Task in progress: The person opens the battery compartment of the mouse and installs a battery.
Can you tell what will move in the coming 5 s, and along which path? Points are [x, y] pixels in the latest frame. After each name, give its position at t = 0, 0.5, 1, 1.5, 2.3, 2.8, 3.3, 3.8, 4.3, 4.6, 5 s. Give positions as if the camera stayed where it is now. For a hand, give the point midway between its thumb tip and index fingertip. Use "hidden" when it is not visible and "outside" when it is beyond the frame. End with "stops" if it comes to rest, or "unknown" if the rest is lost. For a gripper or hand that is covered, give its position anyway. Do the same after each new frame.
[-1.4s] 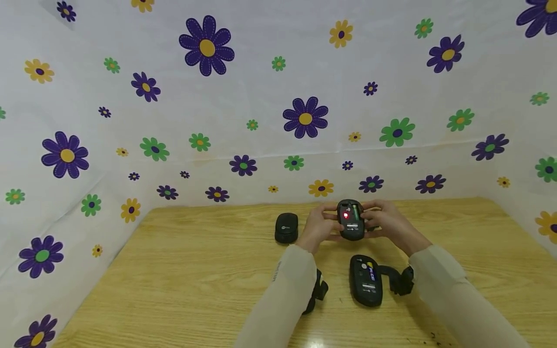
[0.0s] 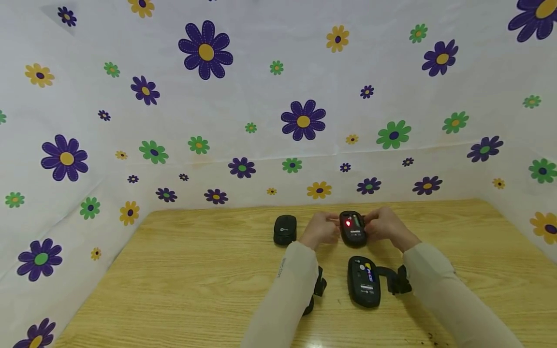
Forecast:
left hand: [339, 223] [335, 217] [316, 213] [301, 211] [282, 213] [275, 216] [273, 219] [273, 218] [280, 219] [282, 214] [286, 212]
right hand: [365, 224] [363, 215] [348, 211] [332, 211] [312, 212] [308, 215] [300, 218] [297, 217] [295, 218] [297, 214] [299, 212]

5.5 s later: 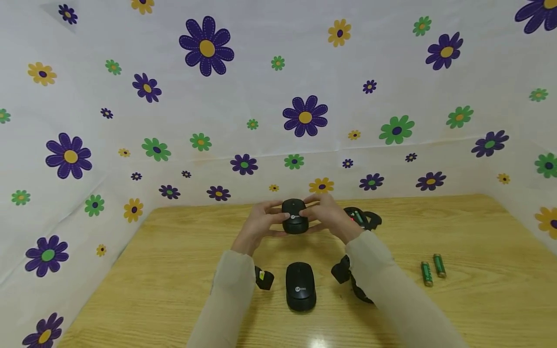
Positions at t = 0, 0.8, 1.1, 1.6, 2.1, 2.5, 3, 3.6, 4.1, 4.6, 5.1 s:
black wireless mouse: [295, 217] [304, 224] [308, 225] [316, 232] [327, 242] [336, 249] [342, 263] [341, 268] [341, 264] stops
left hand: [287, 207] [296, 214] [300, 215] [307, 221] [317, 230] [326, 236] [331, 248] [331, 253] [328, 255] [332, 258] [332, 256]
right hand: [302, 206] [313, 211] [316, 213] [324, 220] [336, 228] [344, 236] [351, 250] [349, 253] [351, 251] [349, 256] [347, 263]

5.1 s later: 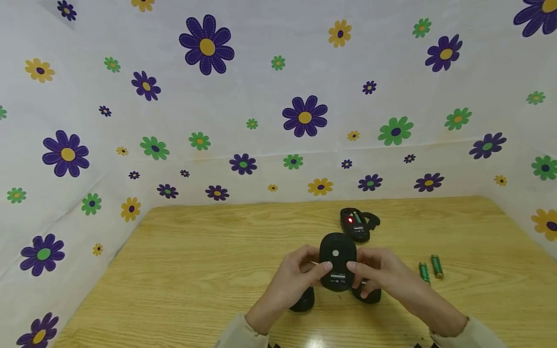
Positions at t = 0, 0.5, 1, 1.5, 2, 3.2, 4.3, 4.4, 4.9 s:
black wireless mouse: [338, 262] [339, 268] [342, 275] [341, 275] [331, 269] [323, 273] stops
black battery cover: [339, 243] [339, 246] [342, 252] [341, 245] [329, 218] [321, 206] [316, 218] stops
left hand: [331, 256] [333, 254] [339, 259] [336, 257] [326, 252] [320, 259] stops
right hand: [346, 264] [341, 247] [340, 250] [340, 247] [332, 217] [325, 202] [321, 212] [322, 211] [328, 203]

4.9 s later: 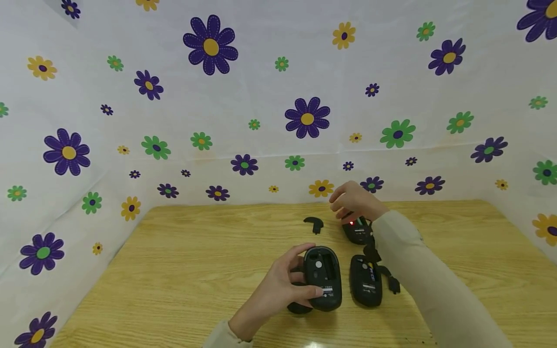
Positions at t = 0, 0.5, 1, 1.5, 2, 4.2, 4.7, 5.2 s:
green AA battery: [439, 270] [439, 270] [439, 270] [439, 270] [439, 270] hidden hidden [421, 249]
left hand: [320, 262] [321, 262] [325, 265] [328, 265] [328, 265] [326, 267] [326, 267] [330, 268]
right hand: [330, 204] [340, 207] [363, 216] [387, 221] [410, 227] unknown

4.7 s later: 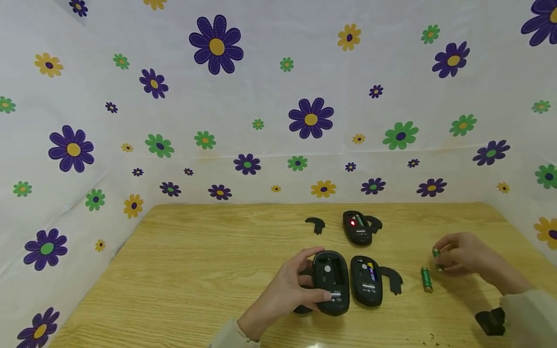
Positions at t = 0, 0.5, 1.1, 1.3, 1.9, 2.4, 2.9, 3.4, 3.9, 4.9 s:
black wireless mouse: [331, 282] [334, 284] [336, 283] [337, 282] [340, 282] [342, 281] [342, 281] [344, 282] [345, 280] [345, 277]
green AA battery: hidden [423, 250] [405, 245] [400, 245] [382, 247] [372, 249] [364, 252] [358, 255] [355, 258] [352, 265]
left hand: [328, 267] [332, 268] [334, 267] [334, 267] [336, 266] [338, 266] [339, 266] [341, 265] stops

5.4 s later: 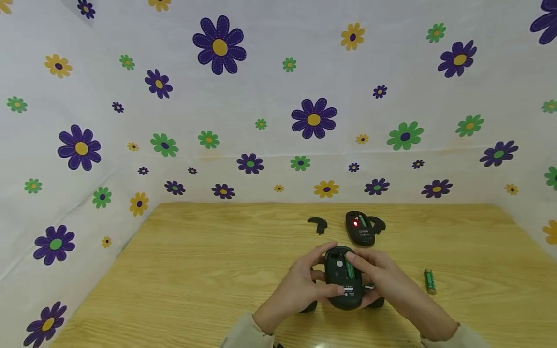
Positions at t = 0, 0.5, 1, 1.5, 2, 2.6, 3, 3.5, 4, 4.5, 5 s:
black wireless mouse: [344, 277] [341, 281] [342, 281] [341, 284] [338, 282] [326, 264] [318, 253] [311, 243] [305, 233] [301, 225] [296, 223]
green AA battery: [350, 267] [348, 271] [349, 273] [347, 274] [345, 273] [333, 254] [324, 244] [317, 234] [311, 225] [305, 218] [300, 215]
left hand: [342, 263] [340, 264] [341, 266] [339, 267] [337, 266] [326, 248] [318, 237] [310, 229] [303, 221] [297, 214] [291, 218]
right hand: [343, 252] [341, 256] [341, 258] [340, 264] [339, 267] [328, 249] [320, 239] [313, 232] [310, 222] [308, 215] [306, 218]

